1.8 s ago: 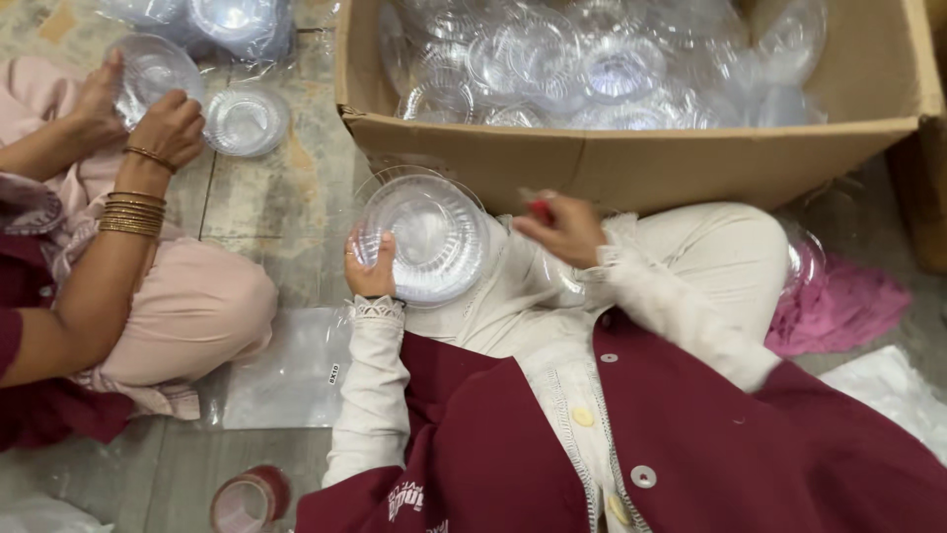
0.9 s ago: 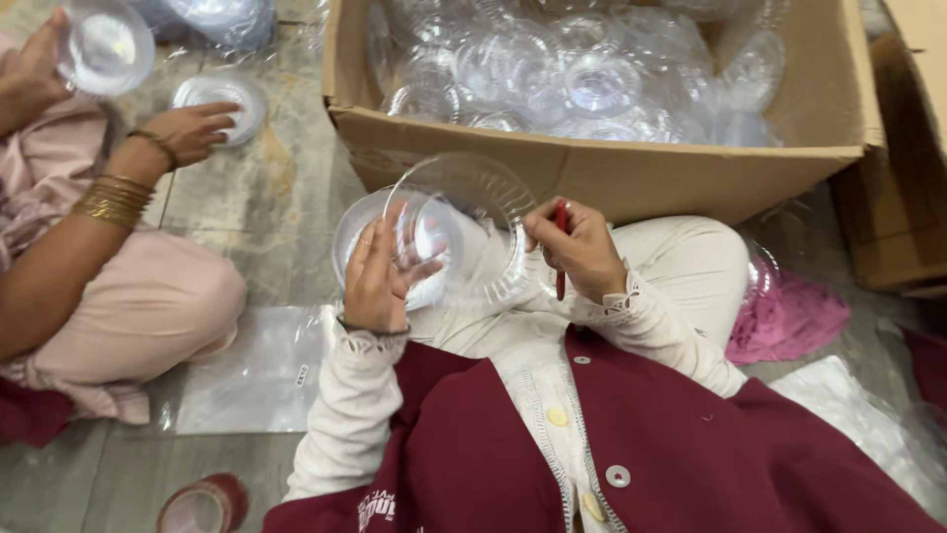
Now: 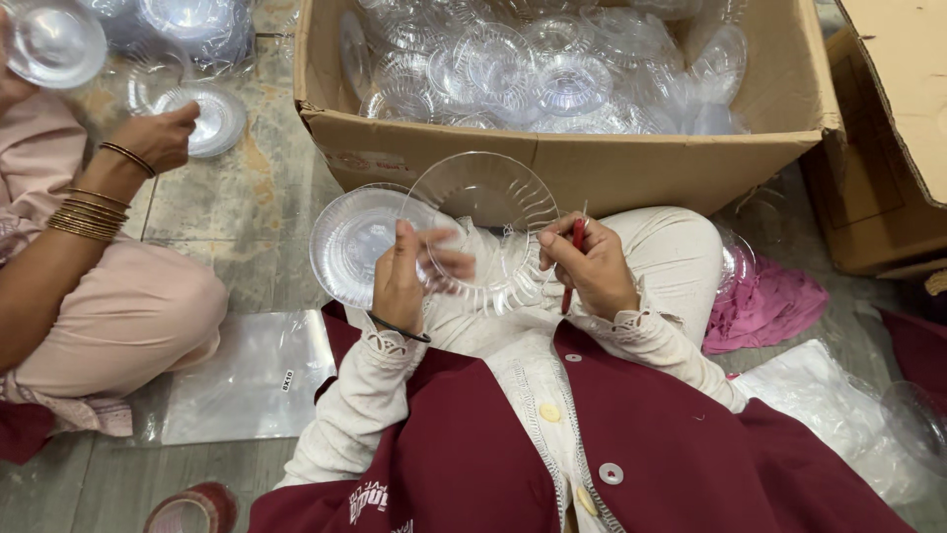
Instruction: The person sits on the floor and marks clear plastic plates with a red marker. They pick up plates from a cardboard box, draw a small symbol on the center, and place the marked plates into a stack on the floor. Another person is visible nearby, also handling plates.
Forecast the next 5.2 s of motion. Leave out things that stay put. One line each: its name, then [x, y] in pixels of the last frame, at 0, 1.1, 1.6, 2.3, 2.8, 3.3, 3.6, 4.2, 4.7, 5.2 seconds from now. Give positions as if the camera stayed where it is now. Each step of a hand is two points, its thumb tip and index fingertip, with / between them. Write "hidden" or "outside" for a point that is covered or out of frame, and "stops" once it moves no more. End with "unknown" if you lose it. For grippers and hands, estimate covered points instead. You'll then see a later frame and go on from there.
red-handled tool: [576, 249] [573, 266] [555, 270] [577, 243] [632, 232] [605, 235] [596, 239] [592, 244] [589, 238] [555, 251]
clear plastic plate: [482, 232] [490, 247] [478, 240] [466, 213] [559, 237] [546, 261] stops
clear plastic plate: hidden hidden hidden hidden hidden [377, 245] [370, 243] [362, 240] [390, 250] [478, 213]
left hand: [399, 227]/[444, 229] [436, 250]/[443, 237] [428, 244]/[433, 230] [421, 232]/[429, 214] [327, 220]/[305, 205] [315, 228]/[308, 229] [299, 226]/[292, 226] [286, 221]/[287, 228] [323, 210]/[327, 225] [450, 259]/[445, 218]
right hand: [549, 236]/[549, 240] [550, 313]/[573, 267] [535, 303]/[553, 273] [552, 239]/[547, 233] [610, 233]/[614, 229] [579, 237]/[596, 220] [574, 245]/[591, 226] [569, 250]/[586, 231] [557, 240]/[561, 225] [538, 228]/[540, 230]

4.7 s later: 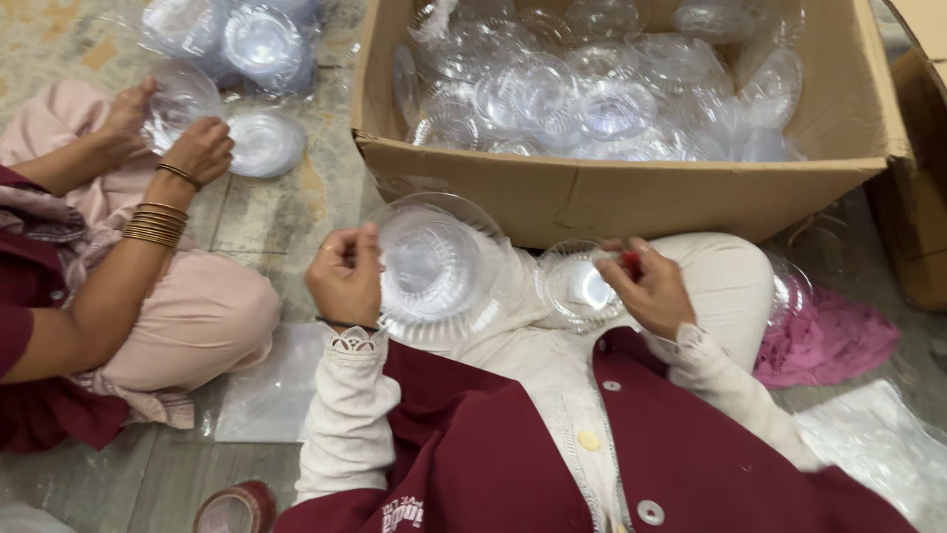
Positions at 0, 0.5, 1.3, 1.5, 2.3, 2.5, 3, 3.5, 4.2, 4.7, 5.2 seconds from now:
red-handled tool: [630, 264] [594, 276] [609, 269] [612, 258] [587, 290] [558, 293] [558, 276] [615, 235] [578, 261] [562, 274] [528, 292]
clear plastic plate: [432, 269] [515, 238] [410, 235] [473, 285] [489, 265] [483, 236] [484, 210] [523, 252] [491, 235] [484, 231] [481, 198]
left hand: [372, 230]/[375, 244] [490, 281]/[486, 241] [386, 277]/[385, 244] [437, 289]/[448, 267] [456, 275]/[464, 250] [457, 256]/[456, 226] [466, 250]/[460, 223] [478, 242]/[500, 236] [451, 234]/[471, 225] [451, 234]/[466, 219] [453, 232]/[459, 208]
right hand: [597, 265]/[601, 250] [578, 253]/[580, 255] [614, 277]/[603, 258] [598, 278]/[595, 245] [560, 334]/[578, 286] [530, 326]/[551, 295] [539, 282]/[549, 275] [590, 243]/[601, 234] [556, 296]/[575, 261] [538, 289]/[555, 272] [519, 298]/[535, 280]

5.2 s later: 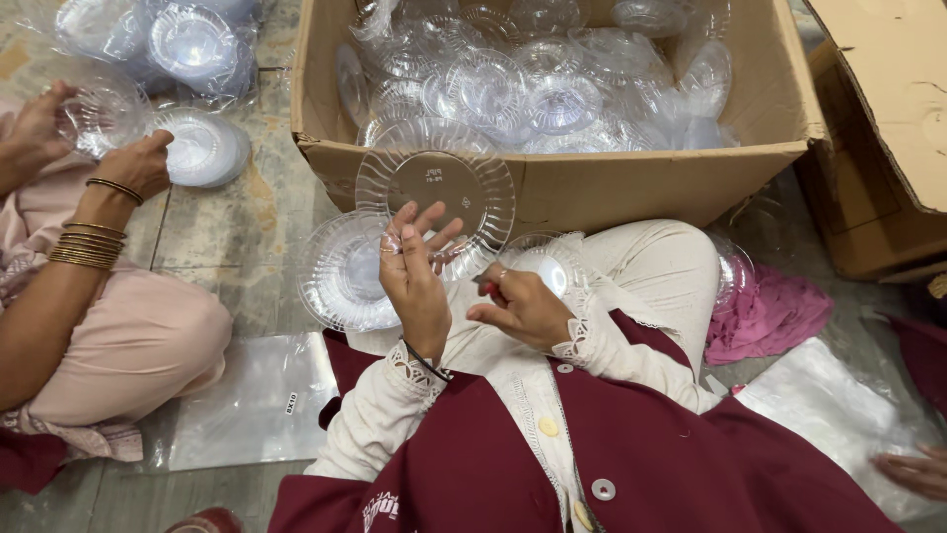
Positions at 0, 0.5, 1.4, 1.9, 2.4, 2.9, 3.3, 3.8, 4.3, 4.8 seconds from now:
red-handled tool: [488, 287] [562, 254] [534, 239] [436, 221] [519, 228] [532, 206] [527, 228] [469, 282] [628, 230] [464, 215]
clear plastic plate: [435, 195] [477, 220] [541, 276] [541, 276] [541, 276] [541, 276] [541, 276] [541, 276] hidden hidden
clear plastic plate: hidden hidden [374, 264] [370, 254] [421, 237] [454, 241] [433, 202] [404, 173] [523, 265] [523, 265]
clear plastic plate: hidden hidden hidden hidden hidden hidden hidden hidden [382, 274] [375, 248]
left hand: [407, 231]/[412, 207] [402, 224]/[418, 224] [309, 251]/[305, 254] [308, 241]/[309, 246] [342, 231]/[372, 226] [402, 217]/[434, 214] [389, 211]/[405, 200] [383, 224]/[392, 202] [337, 274]/[308, 269] [295, 250]/[303, 250]
right hand: [480, 293]/[494, 275] [535, 240]/[535, 241] [513, 252]/[525, 224] [418, 228]/[426, 225] [491, 227]/[492, 234] [516, 207]/[515, 207] [496, 275]/[525, 221] [455, 302]/[471, 271] [591, 240]/[610, 209] [440, 230]/[443, 218]

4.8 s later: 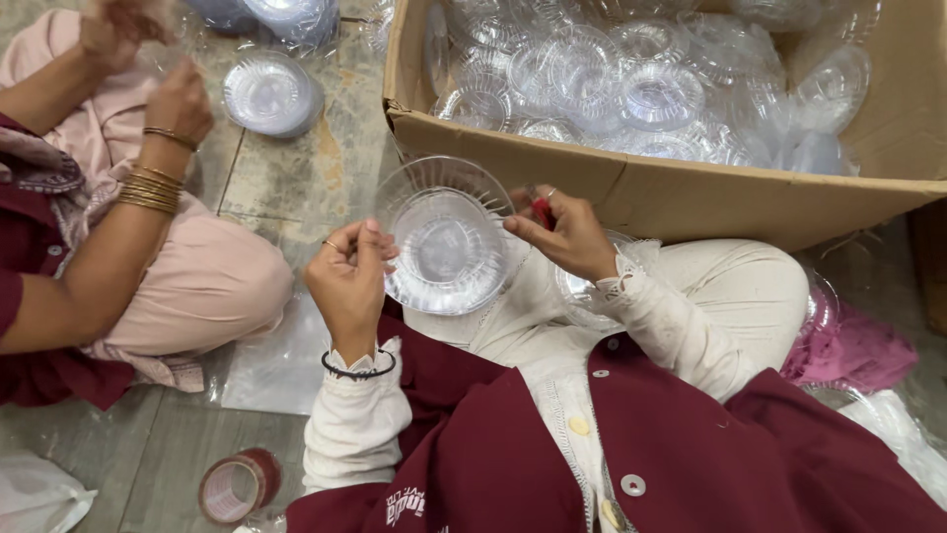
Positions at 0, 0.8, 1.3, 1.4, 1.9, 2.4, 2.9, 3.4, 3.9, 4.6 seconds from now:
red-handled tool: [542, 212] [584, 211] [578, 230] [579, 248] [609, 273] [630, 331] [631, 351] [628, 345] [615, 318] [612, 277]
clear plastic plate: [445, 232] [478, 230] [473, 228] [475, 234] [509, 341] [512, 386] [508, 386] [503, 367] [499, 338] [497, 277]
left hand: [368, 225]/[374, 225] [453, 250]/[465, 239] [447, 247]/[458, 235] [449, 255]/[461, 242] [465, 326]/[483, 324] [472, 370]/[488, 369] [465, 375]/[482, 371] [464, 361]/[480, 359] [463, 341]/[476, 330] [461, 293]/[476, 279]
right hand: [515, 224]/[518, 210] [570, 289]/[578, 197] [559, 285]/[581, 233] [568, 294]/[589, 240] [644, 377]/[601, 260] [648, 411]/[637, 330] [635, 447]/[624, 350] [629, 422]/[619, 336] [614, 400]/[611, 316] [587, 344]/[616, 279]

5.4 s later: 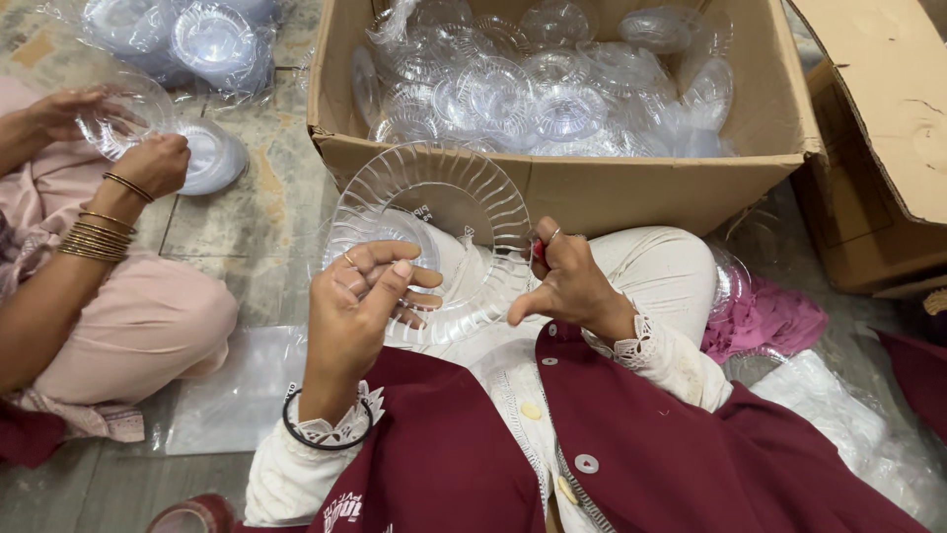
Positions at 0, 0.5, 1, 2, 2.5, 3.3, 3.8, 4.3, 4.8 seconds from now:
red-handled tool: [539, 250] [534, 247] [533, 248] [527, 252] [511, 256] [492, 268] [551, 209] [520, 259] [611, 252]
clear plastic plate: [429, 244] [433, 229] [436, 226] [440, 194] [434, 188] [425, 192] [449, 207] [434, 218] [542, 254]
left hand: [401, 265]/[412, 254] [409, 255]/[418, 242] [416, 251]/[425, 238] [432, 238]/[433, 223] [434, 232]/[433, 215] [444, 245]/[451, 229] [418, 227]/[429, 214] [408, 236]/[421, 224] [393, 258]/[381, 242]
right hand: [517, 320]/[539, 254] [506, 306]/[536, 254] [503, 299]/[534, 249] [489, 286]/[528, 249] [481, 273]/[512, 247] [478, 270]/[494, 256] [520, 228]/[536, 211] [490, 283]/[512, 258] [580, 254]/[587, 245]

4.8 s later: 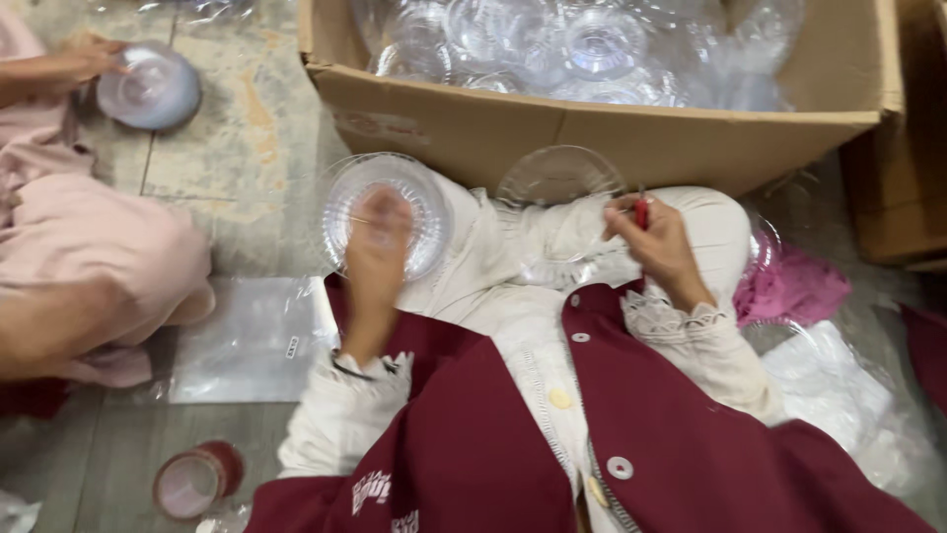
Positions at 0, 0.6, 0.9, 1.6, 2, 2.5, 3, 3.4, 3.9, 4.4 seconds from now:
red-handled tool: [641, 213] [563, 199] [576, 216] [595, 207] [575, 217] [566, 215] [552, 220] [548, 219] [538, 218] [525, 223]
clear plastic plate: [564, 212] [560, 241] hidden hidden hidden hidden hidden hidden hidden hidden
clear plastic plate: [383, 216] [406, 215] [478, 178] [486, 198] [481, 195] [469, 188] [458, 172] [459, 165] [452, 152] [438, 154]
left hand: [402, 213]/[389, 194] [336, 205]/[344, 209] [409, 213]/[415, 187] [454, 221]/[464, 213] [452, 221]/[463, 213] [443, 215]/[454, 205] [441, 208]/[451, 196] [444, 209]/[449, 192] stops
right hand: [606, 214]/[613, 204] [527, 204]/[531, 190] [536, 205]/[538, 208] [556, 276]/[582, 200] [557, 269]/[572, 218] [544, 258]/[563, 215] [524, 255]/[551, 215] [516, 252]/[551, 215] [503, 252]/[536, 210] [495, 237]/[520, 220]

